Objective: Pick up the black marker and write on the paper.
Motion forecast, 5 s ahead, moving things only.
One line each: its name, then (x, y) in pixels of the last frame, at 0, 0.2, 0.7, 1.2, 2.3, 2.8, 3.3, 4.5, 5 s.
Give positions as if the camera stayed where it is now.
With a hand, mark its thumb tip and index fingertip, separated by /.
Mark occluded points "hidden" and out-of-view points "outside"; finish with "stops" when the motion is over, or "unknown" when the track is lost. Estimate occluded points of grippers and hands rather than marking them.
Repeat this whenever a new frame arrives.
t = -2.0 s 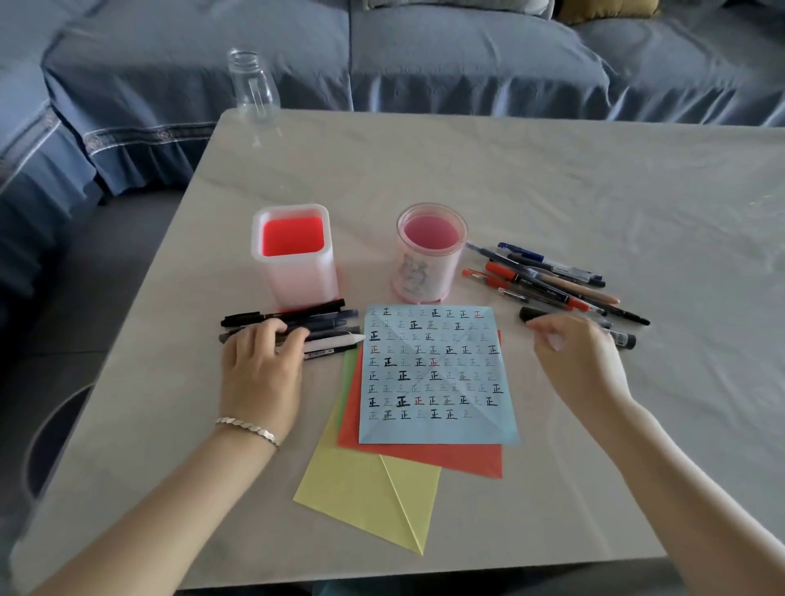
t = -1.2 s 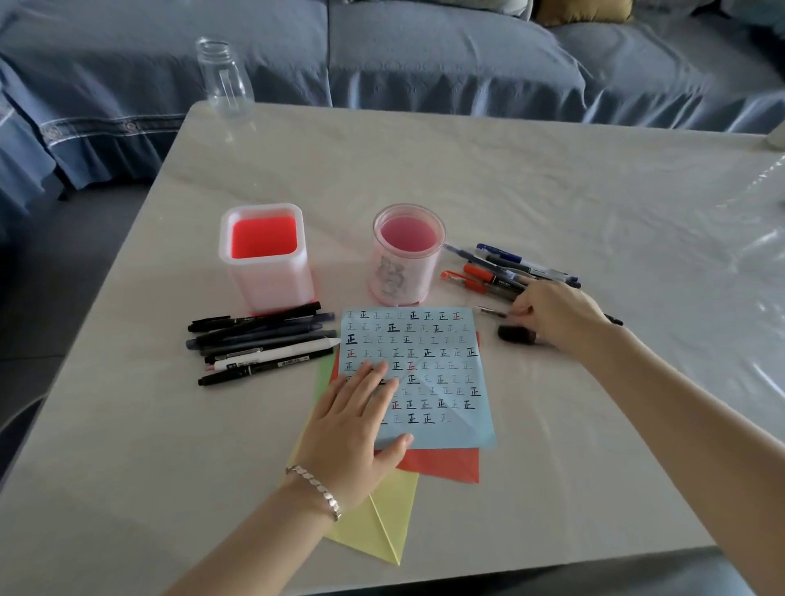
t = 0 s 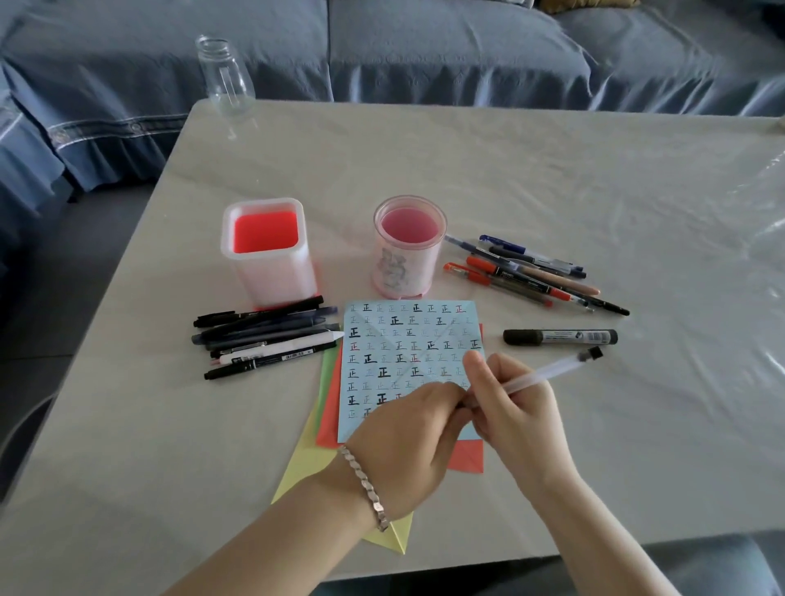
translucent white pen with black end: (535, 376) (529, 376) (543, 408) (590, 401) (533, 402) (528, 403) (532, 400) (555, 425) (527, 423)
small clear pen cap: hidden hidden hidden hidden (342, 370) (342, 370) (342, 370) (342, 370) (335, 386)
left hand: (473, 409)/(473, 409) (470, 417)/(464, 421) (487, 427)/(485, 426) (347, 382)/(356, 366) (453, 463)/(466, 422) (452, 462)/(465, 423) (453, 462)/(464, 424) (454, 461)/(469, 442) (346, 382)/(354, 351)
right hand: (467, 349)/(493, 400) (461, 362)/(496, 403) (463, 379)/(507, 429) (549, 364)/(545, 394) (487, 377)/(502, 412) (483, 378)/(498, 413) (485, 385)/(503, 414) (511, 433)/(507, 437) (474, 411)/(469, 414)

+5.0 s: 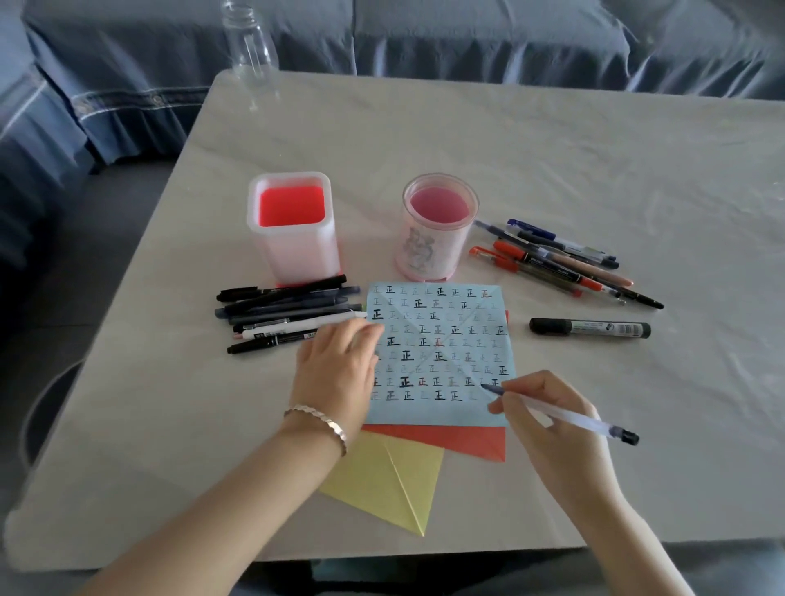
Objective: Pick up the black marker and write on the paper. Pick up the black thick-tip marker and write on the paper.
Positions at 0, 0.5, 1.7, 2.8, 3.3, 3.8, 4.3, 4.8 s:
translucent white pen with black end: (559, 413) (495, 394) (458, 379) (21, 334) outside hidden hidden hidden
small clear pen cap: (357, 366) (350, 384) (346, 385) outside hidden hidden hidden hidden
left hand: (367, 362)/(376, 332) (337, 384)/(339, 389) (353, 387)/(361, 378) outside outside (129, 351)/(151, 330) (442, 408)/(428, 358) (444, 417)/(427, 369)
right hand: (499, 398)/(495, 401) (438, 383)/(430, 381) (409, 370)/(388, 384) outside (147, 364)/(122, 369) (278, 375)/(256, 378) (496, 351)/(489, 351) (579, 332)/(578, 319)

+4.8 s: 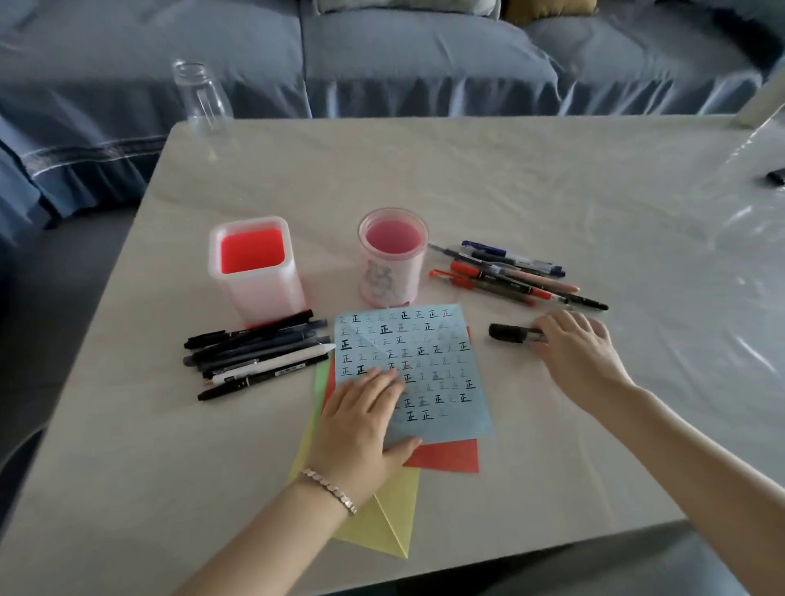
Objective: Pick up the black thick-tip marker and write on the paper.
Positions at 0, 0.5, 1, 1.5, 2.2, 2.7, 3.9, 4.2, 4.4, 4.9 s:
thick black marker: (540, 335) (497, 373) (482, 369) (505, 368) (563, 387) (523, 400) (517, 401) stops
black marker cap: (507, 333) (446, 379) (432, 407) (388, 410) (298, 407) stops
left hand: (418, 437)/(399, 392) (457, 382)/(449, 369) (458, 398)/(462, 407) (433, 402)/(421, 393) (444, 467)/(450, 431) (452, 469)/(458, 427) stops
right hand: (536, 340)/(534, 328) (484, 377)/(473, 356) (439, 377)/(462, 386) (448, 363)/(481, 384) (507, 356)/(519, 379) (483, 382)/(496, 407) (479, 382)/(493, 408) (480, 387)/(495, 411) (479, 384)/(493, 410) (475, 387)/(489, 410)

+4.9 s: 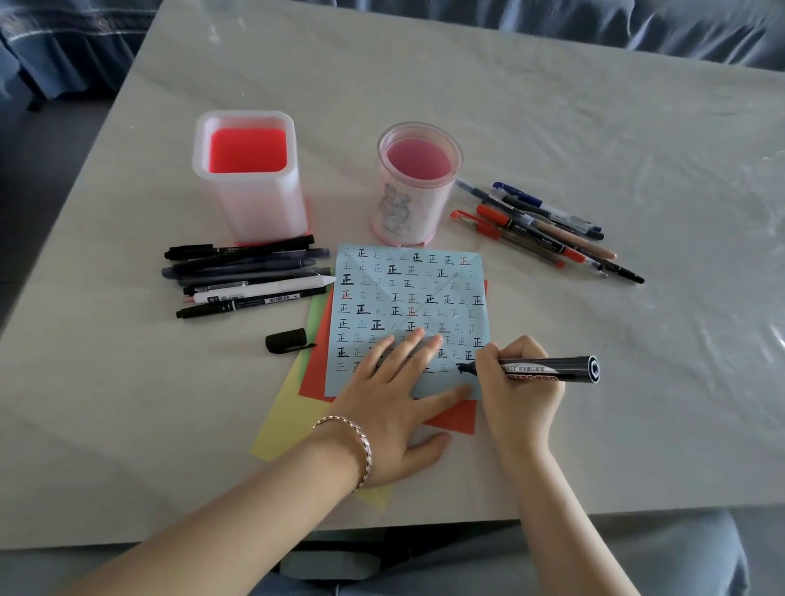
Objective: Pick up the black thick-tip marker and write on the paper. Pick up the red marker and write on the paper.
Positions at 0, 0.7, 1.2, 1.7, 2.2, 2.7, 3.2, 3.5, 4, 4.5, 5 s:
thick black marker: (532, 369) (536, 370) (560, 375) (554, 364) (523, 360) (499, 379) (507, 394) (530, 390) (287, 268) (264, 282) (264, 282)
black marker cap: (287, 340) (287, 340) (287, 340) (293, 339) (362, 368) (390, 392) (426, 402) (447, 400) (315, 349) (223, 314) (223, 314)
left hand: (445, 428)/(462, 384) (443, 428)/(460, 386) (435, 411)/(454, 369) (282, 367)/(282, 335) (388, 381)/(385, 355) (441, 410)/(427, 380) (457, 404)/(448, 422) (478, 394)/(465, 424) (258, 279)/(251, 272) (425, 378)/(411, 325) (426, 380)/(407, 331)
right hand: (485, 346)/(498, 374) (493, 353)/(501, 378) (521, 332)/(525, 356) (505, 330)/(512, 337) (490, 333)/(497, 361) (468, 358)/(469, 381) (498, 372)/(494, 394) (508, 365)/(502, 401) (497, 344)/(491, 361) (556, 264)/(546, 249) (569, 261)/(566, 254)

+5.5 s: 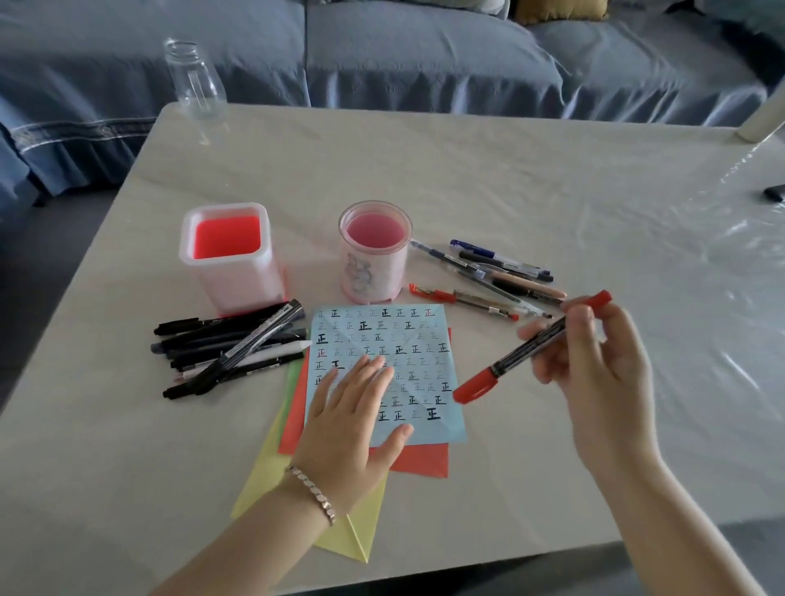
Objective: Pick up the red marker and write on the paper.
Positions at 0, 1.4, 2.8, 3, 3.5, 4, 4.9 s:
red marker with black barrel: (532, 347) (544, 400) (511, 404) (513, 405) (511, 403) (509, 403) (527, 407)
red marker cap: (475, 386) (316, 379) stops
left hand: (410, 411)/(394, 368) (334, 400)/(332, 365) (436, 469)/(446, 429) stops
right hand: (573, 303)/(562, 320) (494, 367)/(487, 391) (474, 383)/(482, 416) (473, 384)/(481, 417) (474, 389)/(484, 421) (469, 388)/(480, 420) (485, 388)/(491, 419)

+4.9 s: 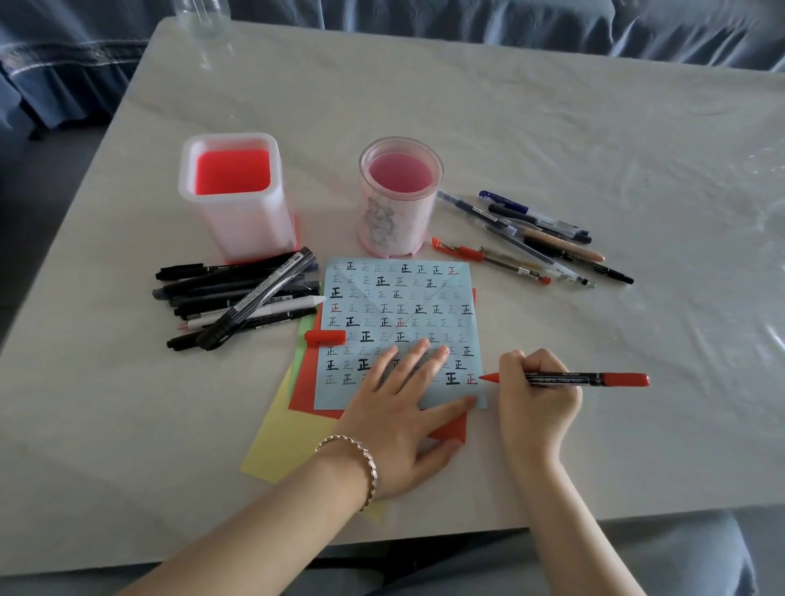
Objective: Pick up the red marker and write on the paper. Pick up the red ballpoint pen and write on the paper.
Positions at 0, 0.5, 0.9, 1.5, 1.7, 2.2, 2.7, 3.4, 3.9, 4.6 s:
red marker with black barrel: (565, 379) (573, 381) (528, 367) (509, 372) (500, 385) (528, 384) (522, 359) (236, 278) (203, 288) (203, 288)
red marker cap: (325, 337) (334, 335) (350, 360) (379, 382) (388, 397) (421, 381) (455, 364) (265, 329) (150, 308) (150, 308)
red ballpoint pen with clear barrel: (491, 261) (491, 261) (491, 261) (491, 261) (491, 261) (491, 261) (491, 261) (481, 258) (444, 330) (451, 338)
left hand: (455, 436)/(468, 397) (322, 360)/(323, 329) (371, 363)/(369, 355) (399, 395)/(411, 369) (414, 409)/(422, 388) (450, 394)/(410, 400) (485, 370)/(460, 370) (195, 303)/(193, 290) (376, 354)/(378, 351) (391, 389)/(402, 398)
right hand: (512, 355)/(519, 388) (517, 330)/(523, 353) (526, 324)/(471, 352) (488, 326)/(475, 382) (493, 337)/(464, 392) (480, 356)/(472, 406) (491, 338)/(484, 376) (472, 253)/(480, 250) (394, 342)/(390, 329) (376, 340)/(410, 369)

